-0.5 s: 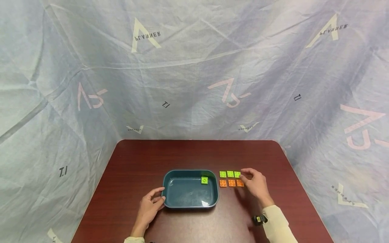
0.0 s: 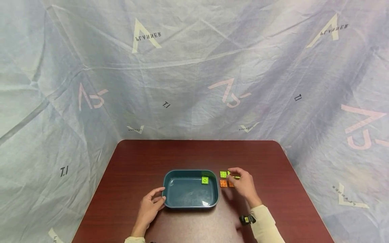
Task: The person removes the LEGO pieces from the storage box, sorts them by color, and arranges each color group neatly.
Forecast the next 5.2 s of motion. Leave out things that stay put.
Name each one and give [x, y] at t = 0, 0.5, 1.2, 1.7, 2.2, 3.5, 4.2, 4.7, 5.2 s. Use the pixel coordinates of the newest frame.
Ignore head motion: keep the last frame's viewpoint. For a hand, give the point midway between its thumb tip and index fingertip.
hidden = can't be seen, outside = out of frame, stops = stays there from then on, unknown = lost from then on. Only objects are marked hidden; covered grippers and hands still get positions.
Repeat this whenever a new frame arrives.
lime green square LEGO piece: [205, 180] [205, 180] [205, 180] [205, 180] [201, 180] [196, 179] [196, 177] [198, 175] [204, 174]
right hand: [228, 174] [217, 175] [204, 177] [200, 176] [197, 179] [195, 179] [195, 177] [199, 175] [204, 174]

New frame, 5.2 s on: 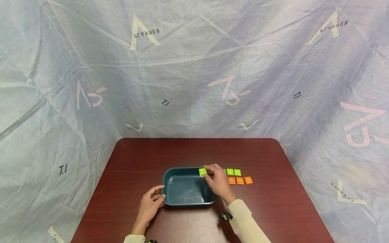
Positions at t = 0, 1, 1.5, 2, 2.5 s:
lime green square LEGO piece: [203, 172] [222, 168] [234, 168] [242, 169] [247, 171]
right hand: [203, 172] [223, 167] [236, 168] [244, 168] [249, 170]

